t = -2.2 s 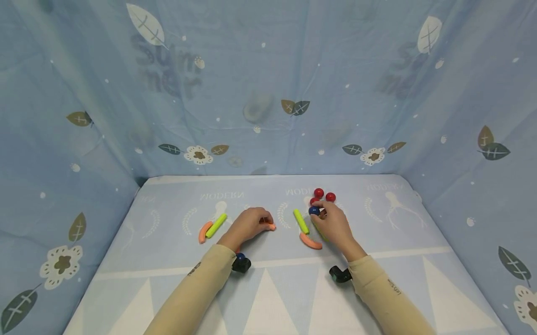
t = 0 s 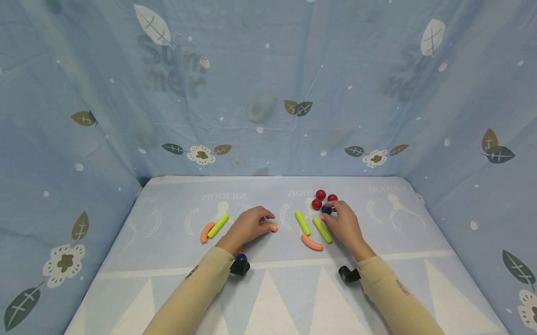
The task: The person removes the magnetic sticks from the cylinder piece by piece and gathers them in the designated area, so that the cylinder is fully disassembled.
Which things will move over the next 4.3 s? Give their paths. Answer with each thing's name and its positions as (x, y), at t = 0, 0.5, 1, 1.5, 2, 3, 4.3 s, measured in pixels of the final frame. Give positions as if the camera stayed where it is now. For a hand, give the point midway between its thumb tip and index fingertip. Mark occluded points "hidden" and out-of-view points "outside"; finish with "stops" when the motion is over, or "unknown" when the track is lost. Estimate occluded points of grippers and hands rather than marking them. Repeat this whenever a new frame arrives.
curved orange magnetic stick: (269, 226) (266, 226) (266, 226) (266, 226) (266, 226) (268, 227) (285, 222)
left hand: (272, 224) (264, 223) (254, 225) (251, 229) (251, 232) stops
right hand: (322, 211) (312, 216) (295, 224) (277, 228) (264, 226) (265, 228) (282, 222)

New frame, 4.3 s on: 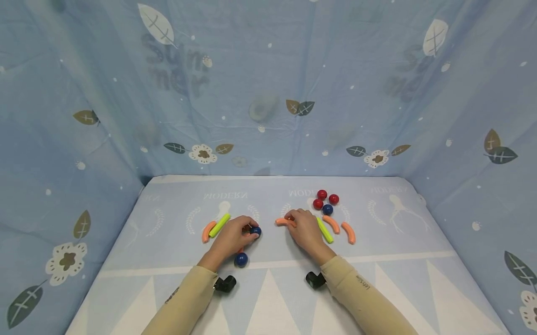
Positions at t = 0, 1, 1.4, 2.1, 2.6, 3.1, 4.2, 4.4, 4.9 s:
curved orange magnetic stick: (241, 246) (241, 246) (241, 246) (241, 246) (241, 246) (241, 246) (247, 237) stops
left hand: (256, 233) (256, 232) (256, 233) (252, 230) (241, 232) (240, 235) (247, 236) stops
right hand: (283, 222) (284, 224) (284, 224) (281, 227) (272, 230) (258, 232) (255, 235) stops

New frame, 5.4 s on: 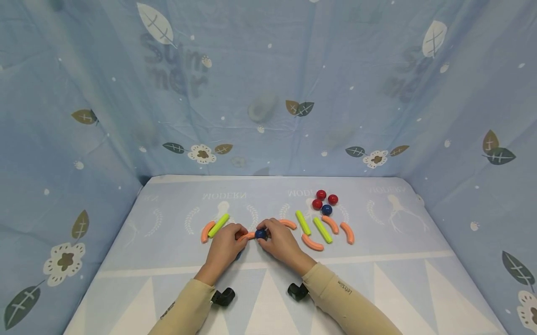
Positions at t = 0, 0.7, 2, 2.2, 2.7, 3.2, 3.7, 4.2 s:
blue magnetic ball: (261, 234) (273, 225) (302, 198) stops
right hand: (255, 236) (268, 227) (297, 197) (297, 197) (298, 198) (292, 205) (281, 220) (270, 228)

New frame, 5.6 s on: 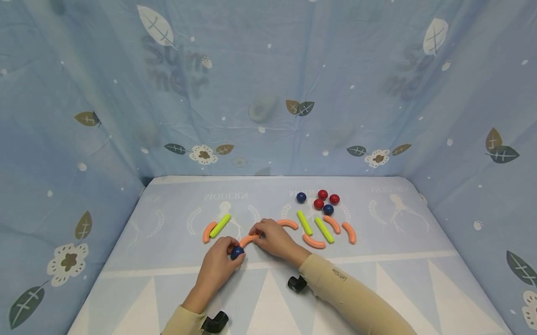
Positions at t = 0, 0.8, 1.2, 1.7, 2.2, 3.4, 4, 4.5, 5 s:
curved orange magnetic stick: (249, 239) (258, 237) (258, 236) (260, 237) (274, 234) (282, 235) stops
blue magnetic ball: (237, 252) (241, 241) (242, 240) (242, 240) (242, 240) (242, 239) (242, 239) (236, 210) (235, 199)
left hand: (239, 252) (240, 242) (242, 241) (242, 241) (242, 241) (242, 240) (241, 238) (235, 211) (235, 199)
right hand: (248, 238) (257, 238) (254, 237) (257, 238) (272, 235) (280, 236) (281, 234) (283, 237) (283, 242)

